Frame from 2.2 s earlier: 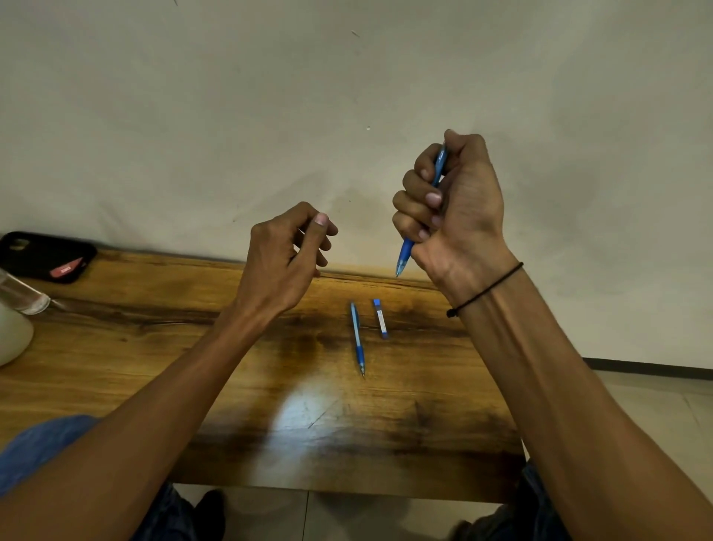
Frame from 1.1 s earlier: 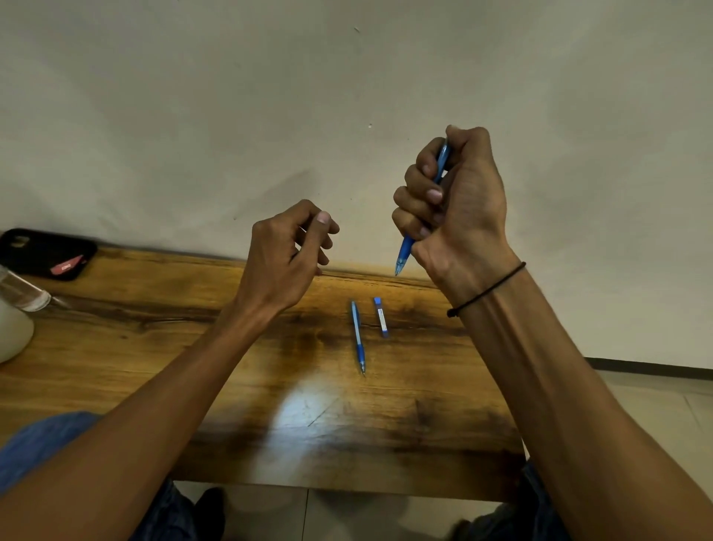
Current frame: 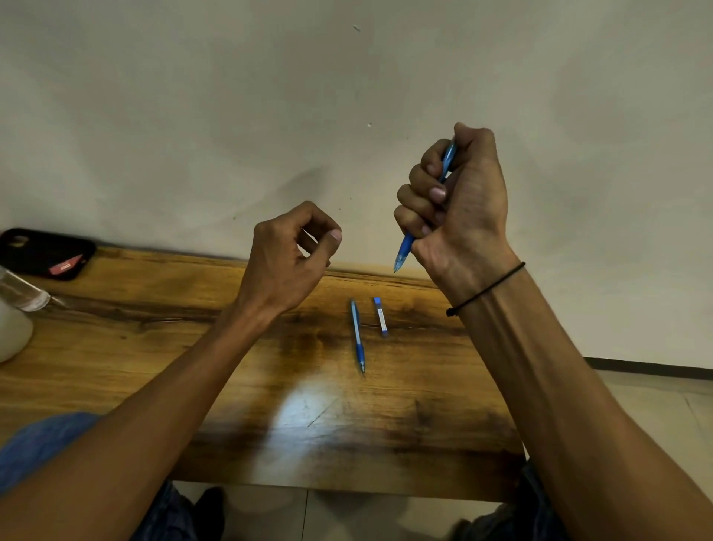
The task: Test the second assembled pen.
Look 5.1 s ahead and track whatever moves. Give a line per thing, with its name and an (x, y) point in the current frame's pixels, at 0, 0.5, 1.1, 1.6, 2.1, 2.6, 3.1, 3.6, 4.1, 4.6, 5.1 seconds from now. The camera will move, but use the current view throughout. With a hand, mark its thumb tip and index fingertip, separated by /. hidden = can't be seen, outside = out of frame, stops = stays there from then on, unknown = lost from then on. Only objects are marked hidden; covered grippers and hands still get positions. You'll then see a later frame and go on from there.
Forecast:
blue mechanical pen: (426, 205) (428, 202) (426, 202) (427, 200) (428, 201) (423, 198) (428, 186) stops
right hand: (451, 135)/(441, 173) (454, 133)/(444, 171) (453, 131)/(442, 170) (456, 131)/(443, 169) (456, 131)/(443, 169) (453, 127)/(440, 171) (470, 110)/(455, 174) (470, 114)/(460, 174) (465, 115)/(456, 172) (461, 117)/(455, 173) (468, 117)/(459, 173)

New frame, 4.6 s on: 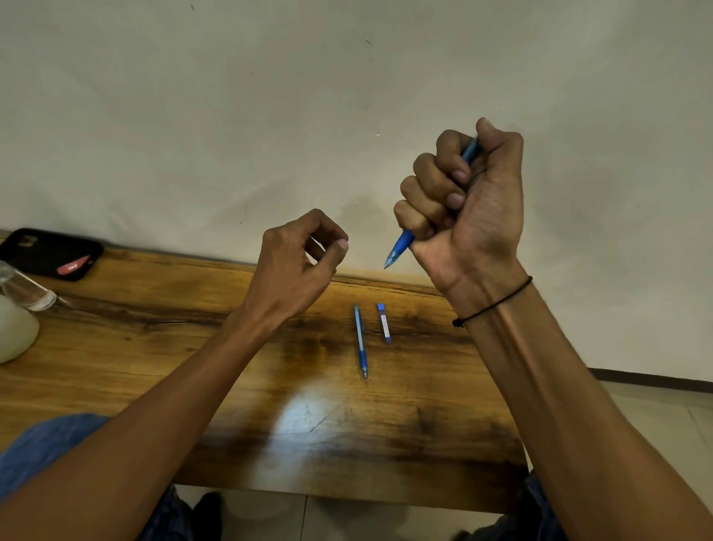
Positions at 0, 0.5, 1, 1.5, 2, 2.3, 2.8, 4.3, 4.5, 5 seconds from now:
right hand: (470, 128)/(464, 184) (477, 129)/(468, 183) (476, 129)/(464, 182) (476, 131)/(465, 183) (476, 131)/(465, 183) (474, 132)/(466, 185) (472, 133)/(465, 183) (474, 116)/(456, 173) (450, 115)/(436, 172) (464, 123)/(458, 175)

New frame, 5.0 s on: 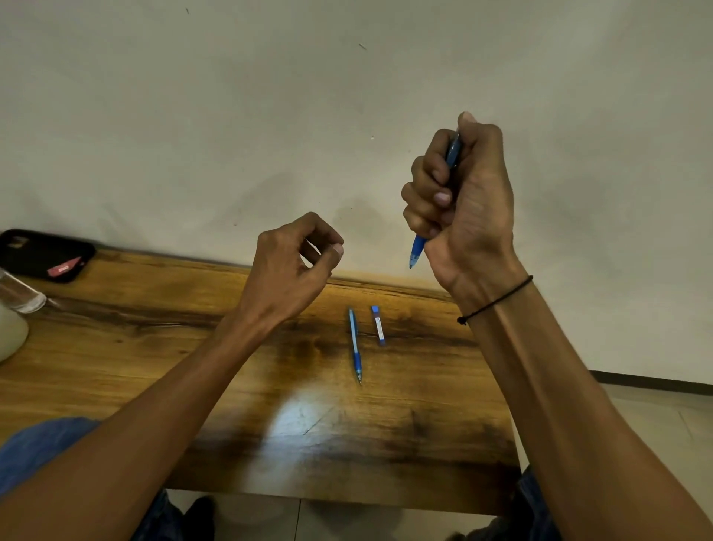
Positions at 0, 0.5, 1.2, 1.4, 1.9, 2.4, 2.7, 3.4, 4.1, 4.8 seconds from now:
right hand: (455, 128)/(450, 179) (457, 134)/(450, 182) (457, 136)/(448, 182) (458, 134)/(449, 181) (458, 137)/(452, 184) (460, 135)/(450, 185) (456, 139)/(447, 186) (465, 140)/(453, 186) (467, 145)/(459, 185) (479, 148)/(476, 182)

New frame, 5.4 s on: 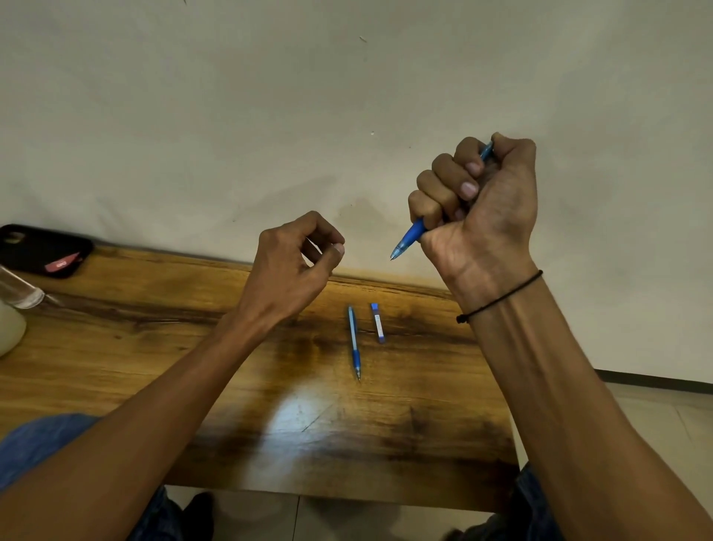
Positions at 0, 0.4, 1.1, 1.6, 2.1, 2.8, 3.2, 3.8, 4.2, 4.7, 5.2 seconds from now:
blue mechanical pen: (442, 200) (445, 195) (439, 194) (439, 196) (440, 197) (438, 198) (439, 199) (423, 204) (370, 238) (336, 314) (325, 331)
left hand: (339, 246)/(340, 244) (339, 245)/(340, 242) (339, 245)/(340, 244) (339, 246)/(340, 244) (340, 247)/(341, 244) (339, 246)/(340, 244) (339, 248)/(340, 244) (343, 246)/(344, 245) (360, 265)/(364, 273) (320, 294)/(307, 296) (314, 295)/(301, 294)
right hand: (481, 144)/(478, 177) (487, 133)/(477, 173) (468, 118)/(458, 174) (466, 126)/(457, 174) (468, 125)/(458, 174) (469, 125)/(462, 176) (471, 129)/(462, 178) (460, 134)/(427, 172) (374, 204)/(360, 205) (326, 304)/(339, 288) (314, 322)/(326, 317)

